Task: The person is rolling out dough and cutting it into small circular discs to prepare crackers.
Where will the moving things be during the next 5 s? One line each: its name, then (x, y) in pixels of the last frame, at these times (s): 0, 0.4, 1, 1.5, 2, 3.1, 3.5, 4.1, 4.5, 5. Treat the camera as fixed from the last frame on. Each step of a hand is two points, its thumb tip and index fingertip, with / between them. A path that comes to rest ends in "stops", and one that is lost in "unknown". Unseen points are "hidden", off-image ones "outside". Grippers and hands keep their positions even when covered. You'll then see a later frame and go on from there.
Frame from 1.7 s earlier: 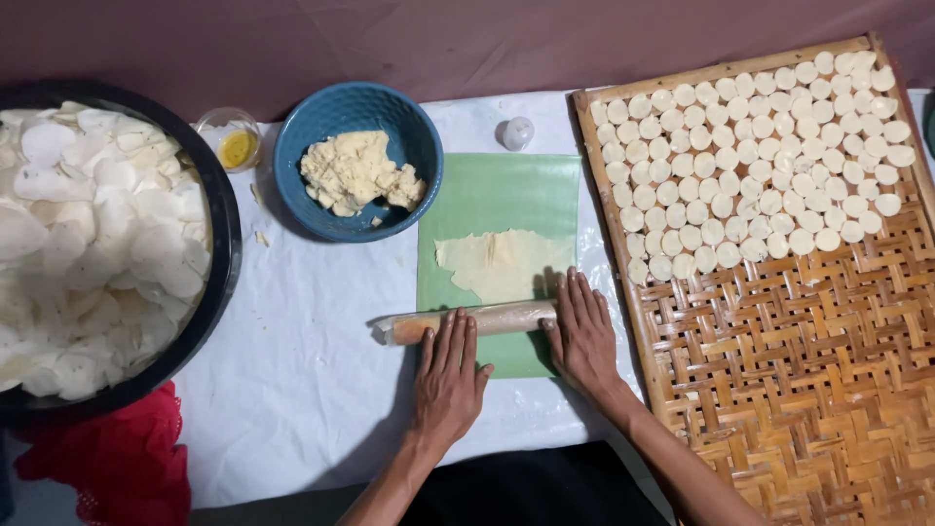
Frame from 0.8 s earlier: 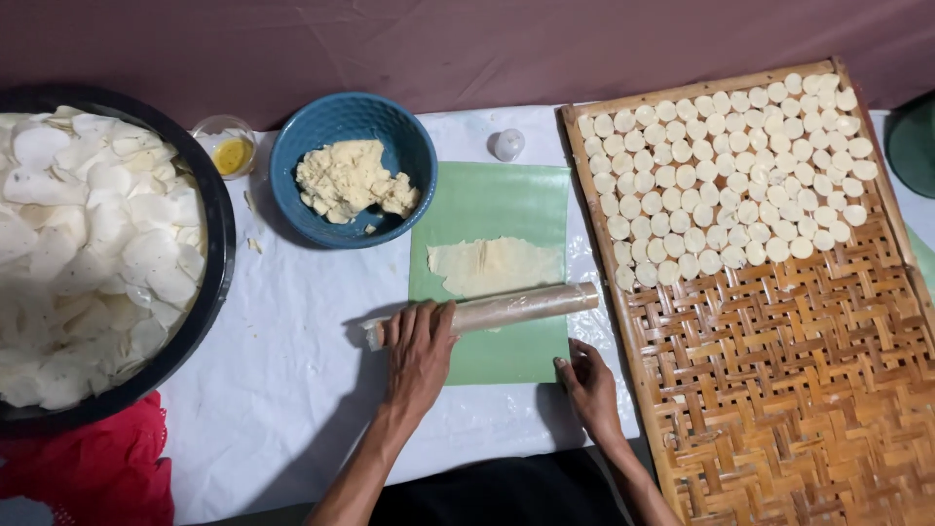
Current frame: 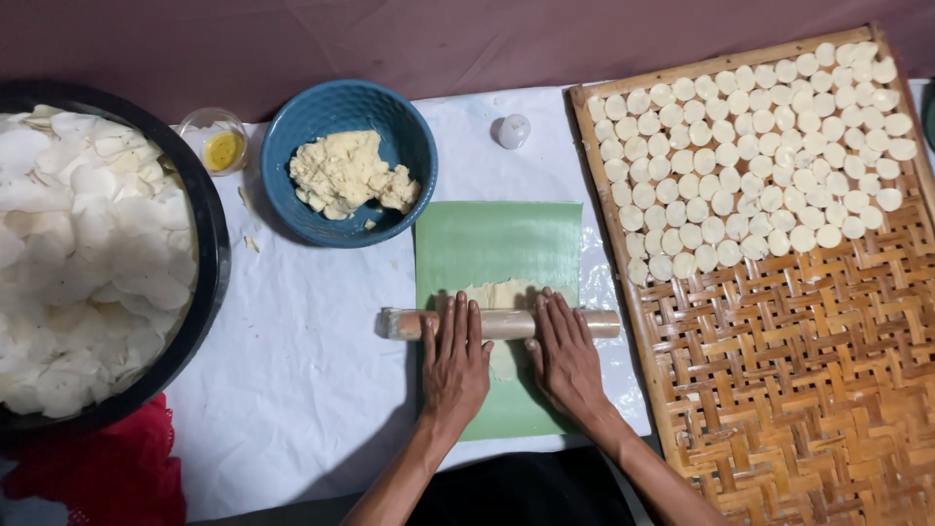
wooden rolling pin: (501, 324) (500, 283) (495, 290) (497, 257) (498, 248) (499, 274) (498, 232) (517, 236) (505, 285) (493, 315)
left hand: (491, 338)/(476, 303) (494, 259)/(464, 226) (502, 323)/(479, 280) (503, 259)/(475, 213) (506, 245)/(477, 204) (481, 278)/(472, 239) (477, 261)/(469, 223) (495, 279)/(470, 246) (483, 268)/(462, 237) (492, 329)/(466, 286)
right hand: (528, 338)/(537, 297) (514, 241)/(526, 201) (509, 257)/(521, 212) (510, 225)/(515, 188) (511, 209)/(519, 170) (530, 265)/(539, 223) (542, 170)/(558, 140) (610, 219)/(616, 196) (542, 225)/(563, 185) (546, 294)/(561, 250)

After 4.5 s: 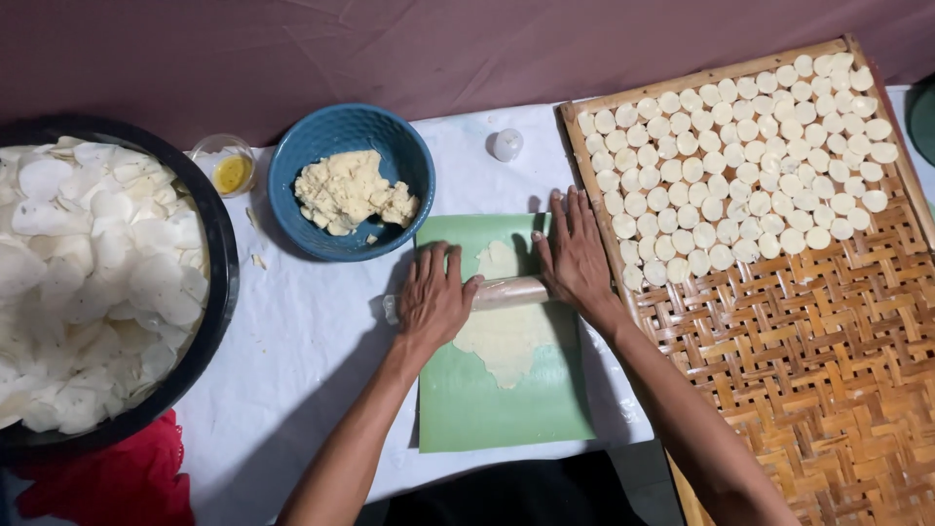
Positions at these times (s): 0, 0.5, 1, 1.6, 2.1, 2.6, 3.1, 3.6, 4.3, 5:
wooden rolling pin: (500, 294) (490, 328) (486, 342) (495, 300) (497, 294) (502, 319) (510, 323) (514, 326) (505, 338) (505, 338)
dough chunk: (396, 203) (396, 203) (396, 203) (396, 203) (396, 203) (396, 203) (396, 203) (372, 200) (379, 197) (381, 215)
left hand: (478, 278)/(455, 248) (488, 337)/(461, 296) (510, 395)/(463, 337) (459, 323)/(478, 299) (468, 267)/(441, 238) (478, 311)/(450, 275) (489, 335)/(455, 301) (475, 340)/(446, 306) (401, 226)/(377, 190) (402, 231)/(379, 193)
right hand: (533, 233)/(553, 193) (541, 301)/(553, 257) (549, 344)/(567, 300) (567, 312)/(555, 276) (540, 236)/(550, 202) (550, 282)/(561, 245) (500, 278)/(502, 241) (385, 211)/(387, 173) (386, 172)/(392, 180) (402, 208)/(398, 196)

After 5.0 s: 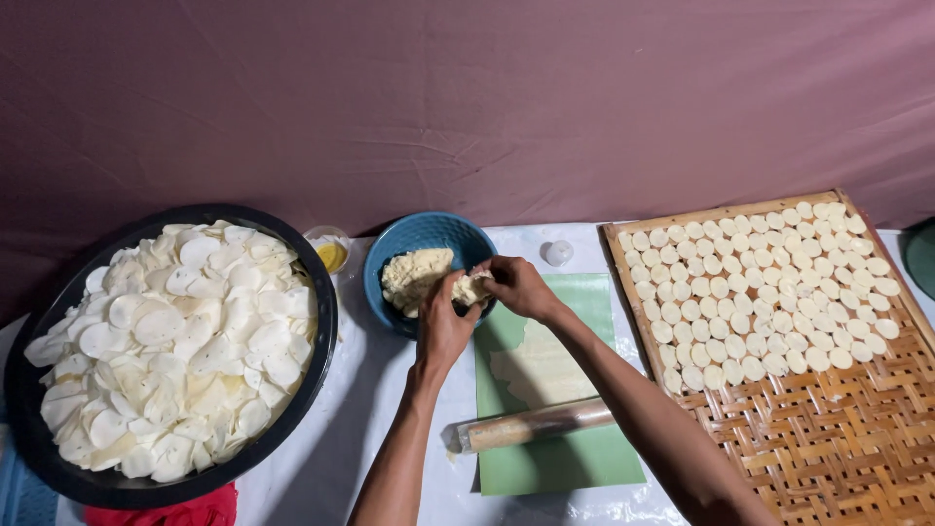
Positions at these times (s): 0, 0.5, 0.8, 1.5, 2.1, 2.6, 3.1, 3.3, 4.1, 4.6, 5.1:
wooden rolling pin: (544, 422) (544, 422) (544, 422) (522, 368) (533, 369) (531, 372) (531, 372) (531, 372) (561, 367) (568, 390) (565, 382)
dough chunk: (467, 289) (469, 289) (498, 307) stops
small dough piece: (481, 281) (576, 305) (659, 369) (613, 385) (601, 391) (602, 392) (615, 390) (614, 389) (609, 394) stops
left hand: (479, 305)/(462, 273) (476, 303)/(442, 275) (519, 348)/(506, 306) (542, 408)/(514, 390) (555, 398)/(548, 373) (590, 400)/(589, 392) (600, 395)/(606, 383) (599, 401)/(601, 394) (558, 399)/(543, 371) (554, 409)/(565, 379) (567, 394)/(567, 354)
right hand: (481, 286)/(476, 276) (589, 288)/(576, 289) (653, 377)/(654, 356) (607, 395)/(614, 379) (602, 408)/(601, 391) (608, 401)/(609, 396) (613, 401)/(615, 391) (617, 400)/(619, 389) (625, 405)/(631, 365) (635, 350)/(635, 334) (602, 340)/(604, 309)

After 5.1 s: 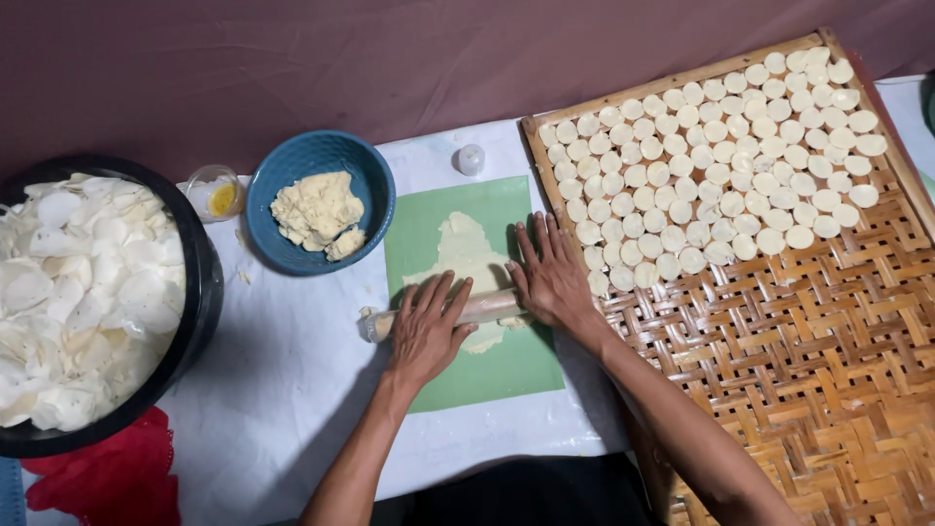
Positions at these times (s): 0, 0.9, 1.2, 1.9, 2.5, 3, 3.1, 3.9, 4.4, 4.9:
wooden rolling pin: (467, 310) (459, 295) (461, 316) (459, 317) (450, 316) (451, 300) (452, 307) (452, 304) (436, 321) (441, 328)
left hand: (473, 322)/(470, 280) (463, 277)/(436, 241) (466, 332)/(444, 291) (470, 339)/(453, 291) (463, 322)/(438, 276) (466, 283)/(432, 241) (467, 297)/(432, 253) (452, 290)/(436, 260) (430, 312)/(417, 275) (445, 325)/(421, 290)
right hand: (509, 261)/(519, 226) (490, 234)/(502, 197) (502, 297)/(508, 253) (508, 272)/(518, 242) (494, 282)/(505, 237) (488, 233)/(503, 196) (487, 245)/(502, 209) (480, 232)/(496, 200) (468, 291)/(489, 242) (477, 306)/(493, 256)

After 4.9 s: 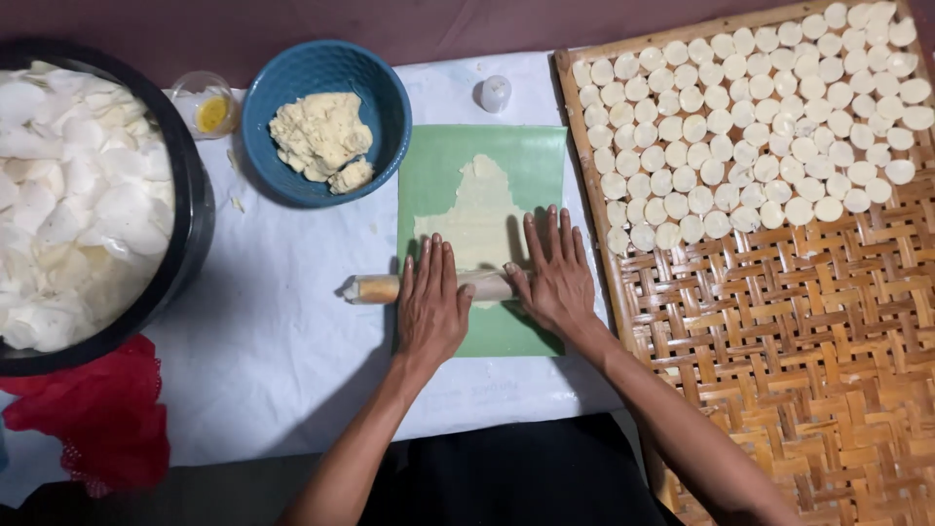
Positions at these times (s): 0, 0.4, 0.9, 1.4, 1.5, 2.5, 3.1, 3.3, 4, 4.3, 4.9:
wooden rolling pin: (467, 286) (472, 288) (462, 321) (461, 305) (465, 310) (464, 366) (462, 318) (465, 283) (468, 288) (465, 279) (457, 330)
left hand: (472, 283)/(449, 244) (490, 249)/(459, 206) (477, 321)/(458, 282) (468, 264)/(431, 225) (466, 283)/(440, 245) (479, 398)/(454, 360) (488, 325)/(446, 275) (487, 253)/(444, 204) (481, 259)/(443, 215) (480, 225)/(444, 185) (480, 336)/(455, 296)
right hand: (506, 265)/(527, 213) (514, 235)/(541, 192) (515, 309)/(522, 264) (514, 260)/(535, 215) (506, 284)/(529, 231) (545, 391)/(553, 337) (522, 300)/(531, 255) (511, 224)/(533, 181) (519, 233)/(540, 187) (509, 199)/(527, 155) (500, 319)/(523, 263)

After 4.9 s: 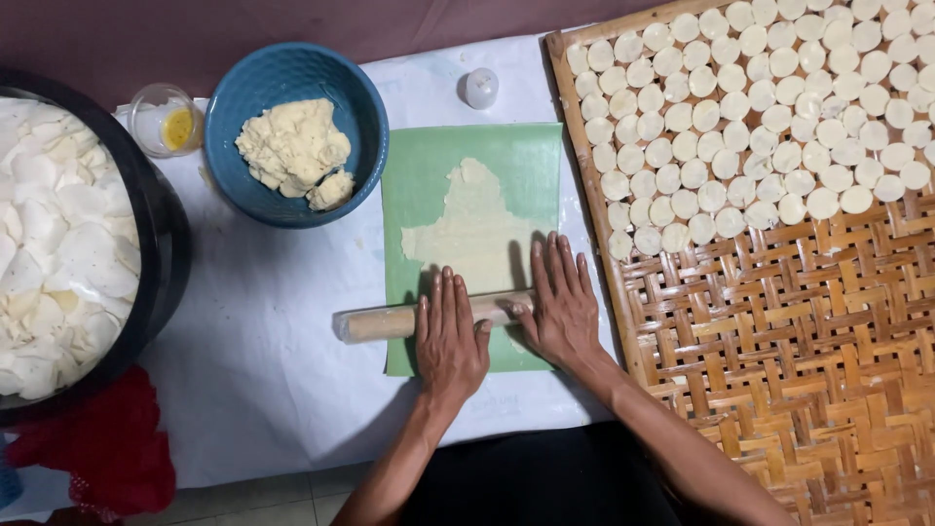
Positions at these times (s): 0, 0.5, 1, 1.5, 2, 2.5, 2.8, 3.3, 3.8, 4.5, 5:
wooden rolling pin: (465, 313) (472, 342) (479, 304) (502, 334) (515, 364) (424, 311) (435, 301) (402, 283) (399, 282) (396, 275) (396, 268)
green mat: (472, 250) (472, 250) (472, 250) (472, 250) (472, 250) (497, 241) (499, 238) (484, 239) stops
flattened dough sheet: (476, 245) (476, 245) (476, 245) (476, 245) (476, 245) (508, 244) (517, 239) (499, 233) stops
small dough piece: hidden hidden hidden hidden hidden hidden hidden hidden hidden (489, 162) (453, 237)
left hand: (488, 318)/(461, 277) (498, 392)/(475, 347) (478, 327)/(467, 295) (519, 333)/(501, 296) (518, 384)/(510, 343) (433, 342)/(407, 316) (438, 334)/(421, 306) (407, 302)/(391, 275) (401, 317)/(383, 283) (401, 306)/(386, 276) (397, 305)/(379, 275)
right hand: (509, 300)/(532, 242) (543, 392)/(546, 342) (578, 359)/(574, 350) (569, 267)/(580, 234) (611, 340)/(638, 298) (612, 317)/(615, 300) (612, 313)/(608, 303) (460, 257)/(470, 236) (353, 166)/(362, 164) (474, 167)/(490, 160) (454, 254)/(451, 239)

